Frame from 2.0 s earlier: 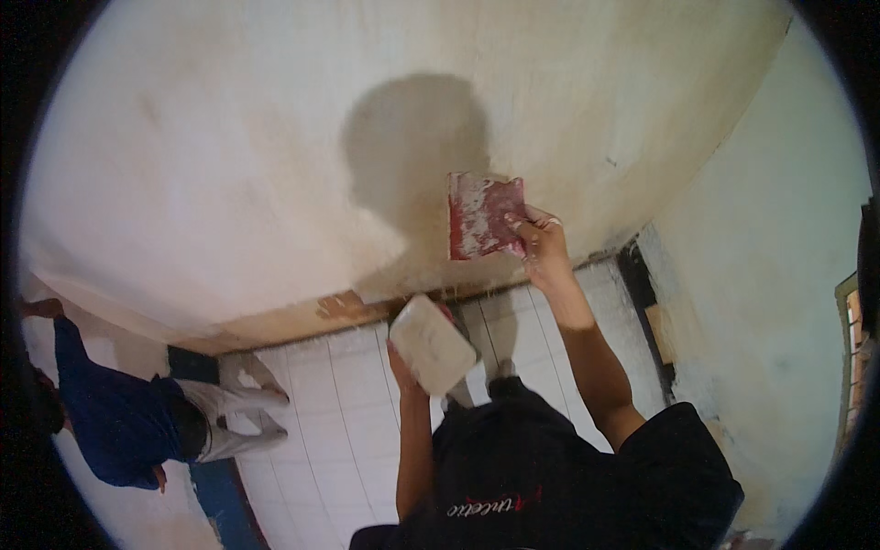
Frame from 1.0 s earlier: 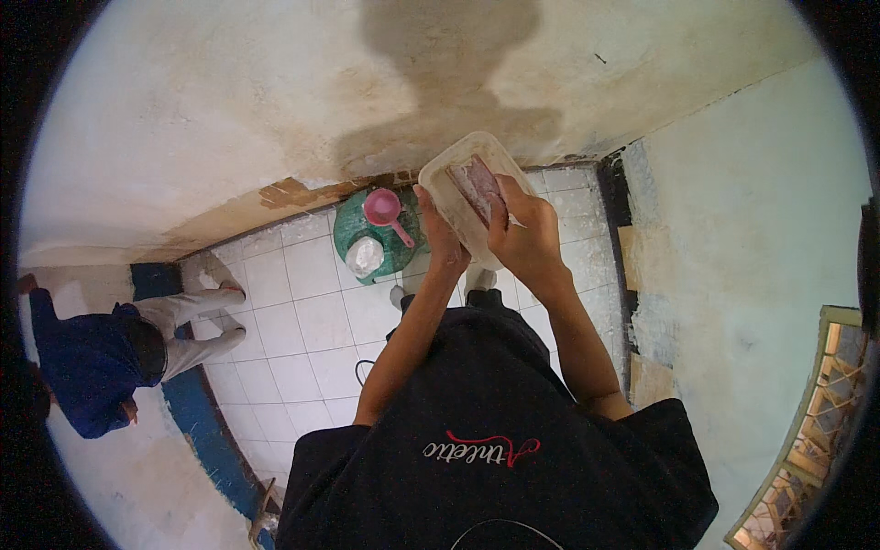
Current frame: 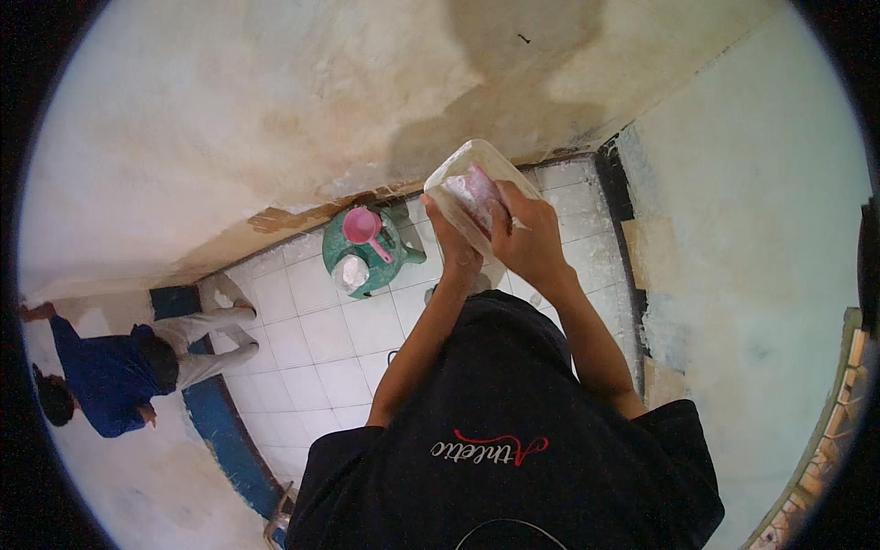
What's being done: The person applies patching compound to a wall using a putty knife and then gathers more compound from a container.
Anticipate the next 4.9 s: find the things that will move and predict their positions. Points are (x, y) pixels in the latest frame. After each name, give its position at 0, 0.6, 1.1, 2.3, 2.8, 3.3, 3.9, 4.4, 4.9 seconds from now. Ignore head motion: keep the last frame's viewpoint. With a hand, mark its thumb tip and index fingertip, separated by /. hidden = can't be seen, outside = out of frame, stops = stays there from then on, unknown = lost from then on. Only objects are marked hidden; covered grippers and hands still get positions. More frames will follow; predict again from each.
red putty knife: (474, 197) (540, 185) (565, 169) (582, 174) (630, 130) (691, 124) (687, 151) (695, 147) (689, 160)
translucent plastic container of compound: (480, 195) (516, 202) (541, 185) (580, 173) (632, 142) (660, 143) (664, 144) (659, 158) (666, 169)
left hand: (421, 197)/(458, 178) (467, 181)/(502, 170) (498, 157)/(536, 157) (538, 144)/(568, 153) (591, 128)/(613, 127) (629, 122)/(638, 122) (640, 120)/(638, 119) (639, 130)/(653, 136) (643, 135)/(663, 146)
right hand: (491, 208)/(490, 190) (547, 201)/(551, 184) (573, 180)/(573, 167) (594, 177)/(600, 165) (634, 157)/(640, 133) (694, 148)/(701, 126) (694, 168)/(695, 152) (696, 157)/(696, 151) (697, 167)/(695, 163)

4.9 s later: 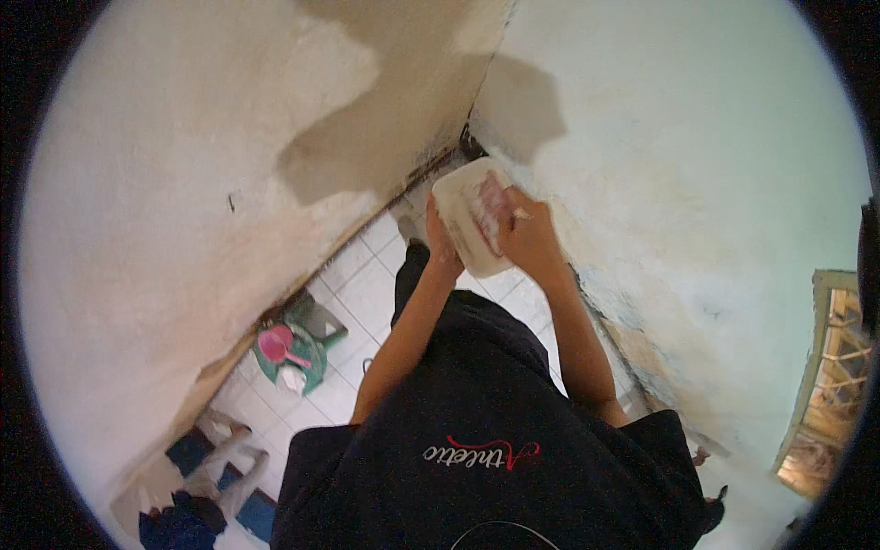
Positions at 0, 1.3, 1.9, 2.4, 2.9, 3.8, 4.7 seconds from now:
red putty knife: (491, 208) (490, 228) (499, 222) (490, 230) (477, 269) (352, 262) (301, 249)
translucent plastic container of compound: (477, 216) (472, 229) (464, 224) (459, 238) (454, 277) (417, 335) (417, 335)
left hand: (426, 194)/(467, 182) (423, 207)/(455, 202) (411, 208)/(447, 194) (410, 228)/(441, 212) (409, 283)/(428, 265) (387, 342)/(395, 331) (386, 333)/(407, 325)
right hand: (505, 212)/(504, 204) (505, 227)/(500, 217) (510, 225)/(503, 212) (507, 233)/(498, 225) (495, 270)/(485, 268) (362, 269)/(359, 260) (315, 235)/(308, 233)

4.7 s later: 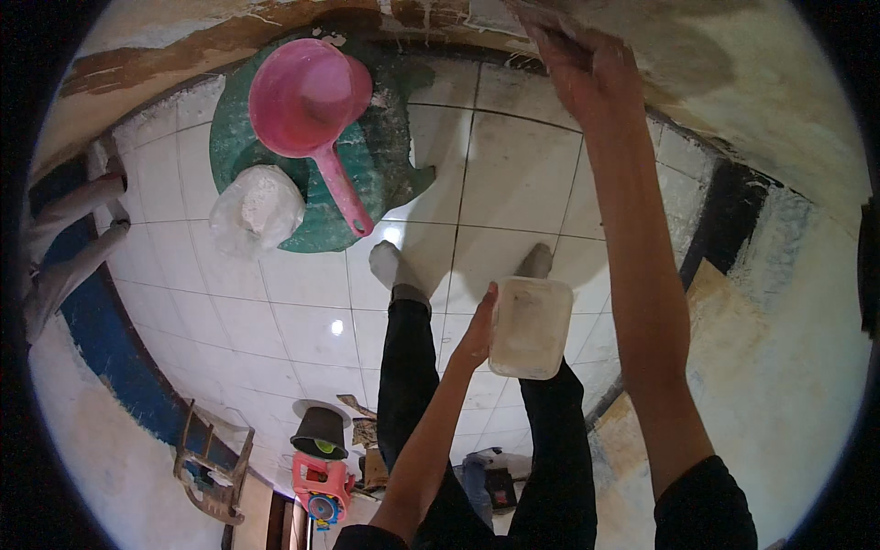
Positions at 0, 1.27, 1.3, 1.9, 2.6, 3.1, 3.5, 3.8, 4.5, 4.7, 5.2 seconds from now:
red putty knife: (509, 16) (537, 26) (553, 23) (553, 30) (497, 20) (582, 95) (629, 47) (586, 87) (539, 63) (558, 22) (628, 113)
left hand: (489, 283)/(520, 288) (491, 287)/(524, 296) (488, 289)/(521, 298) (503, 288)/(530, 296) (499, 287)/(522, 301) (501, 288)/(528, 302) (503, 292)/(525, 304) (511, 287)/(535, 300) (512, 290)/(529, 301) (510, 294)/(525, 303) (516, 284)/(538, 298)
right hand: (574, 26)/(553, 9) (548, 31)/(550, 22) (541, 23)/(543, 22) (562, 22)/(556, 17) (517, 3)/outside (597, 106)/(585, 97) (640, 51)/(628, 37) (608, 84)/(599, 72) (541, 52)/(535, 43) (560, 8)/outside (628, 105)/(624, 92)

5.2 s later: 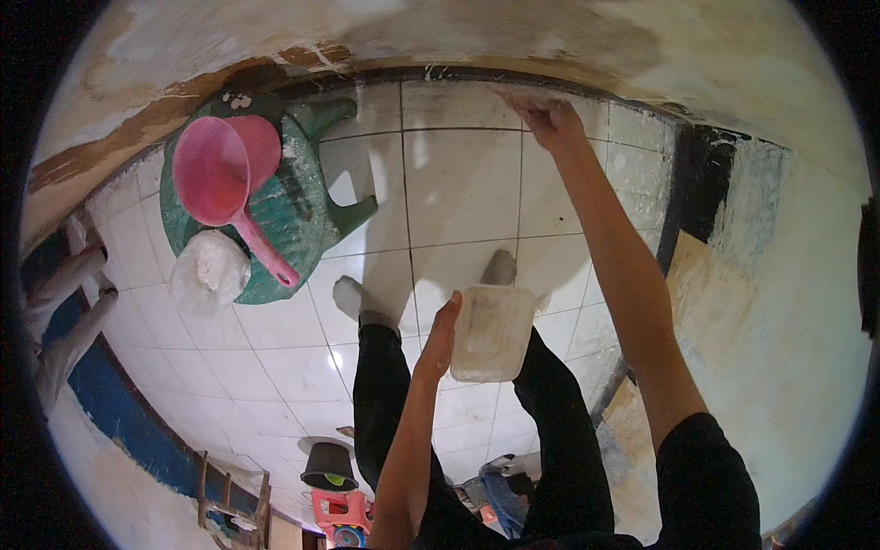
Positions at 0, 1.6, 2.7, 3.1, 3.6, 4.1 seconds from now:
red putty knife: (528, 100) (572, 97) (454, 29) (465, 97) (439, 21) (562, 104)
translucent plastic container of compound: (492, 333) (485, 347) (482, 345) (469, 347) (465, 349) (473, 351)
left hand: (454, 292)/(480, 299) (449, 306)/(479, 312) (447, 305)/(476, 310) (431, 309)/(464, 312) (426, 311)/(457, 316) (434, 310)/(462, 317)
right hand: (526, 93)/(521, 81) (578, 84)/(570, 69) (478, 9)/(459, 5) (469, 83)/(467, 68) (458, 6)/(421, 2) (567, 98)/(557, 90)

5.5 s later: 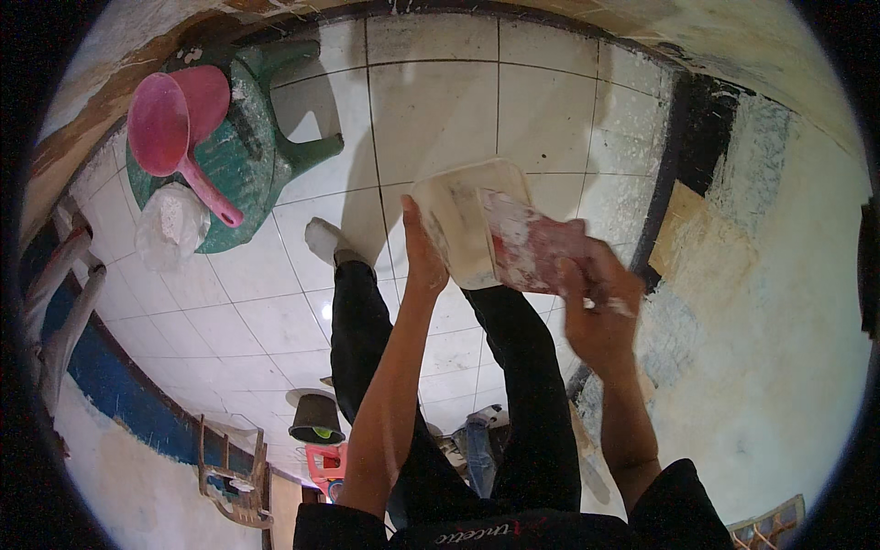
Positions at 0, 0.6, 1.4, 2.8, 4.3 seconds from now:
red putty knife: (532, 246) (448, 229) (462, 228) (581, 134) (633, 31)
left hand: (401, 198)/(446, 178) (390, 204)/(436, 182) (389, 202)/(434, 184) (393, 206)/(424, 189) (397, 211)/(428, 196)
right hand: (568, 257)/(570, 231) (479, 261)/(476, 231) (491, 238)/(486, 215) (602, 141)/(587, 133) (648, 20)/(632, 7)

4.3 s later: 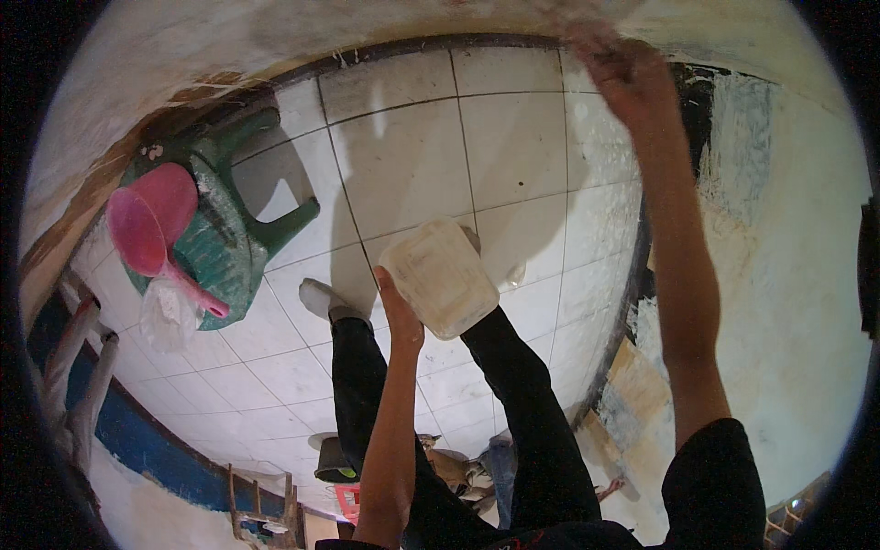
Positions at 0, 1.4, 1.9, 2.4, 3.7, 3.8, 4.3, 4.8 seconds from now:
red putty knife: (588, 41) (490, 34) (499, 46) outside outside (559, 49) outside outside
translucent plastic container of compound: (439, 278) (446, 277) (439, 280) (433, 283) (440, 283) (433, 287) (426, 291) (433, 286)
right hand: (602, 26)/(584, 14) (493, 2)/outside (510, 13)/(506, 1) (603, 5)/outside (637, 15)/outside (565, 26)/(559, 5) outside outside

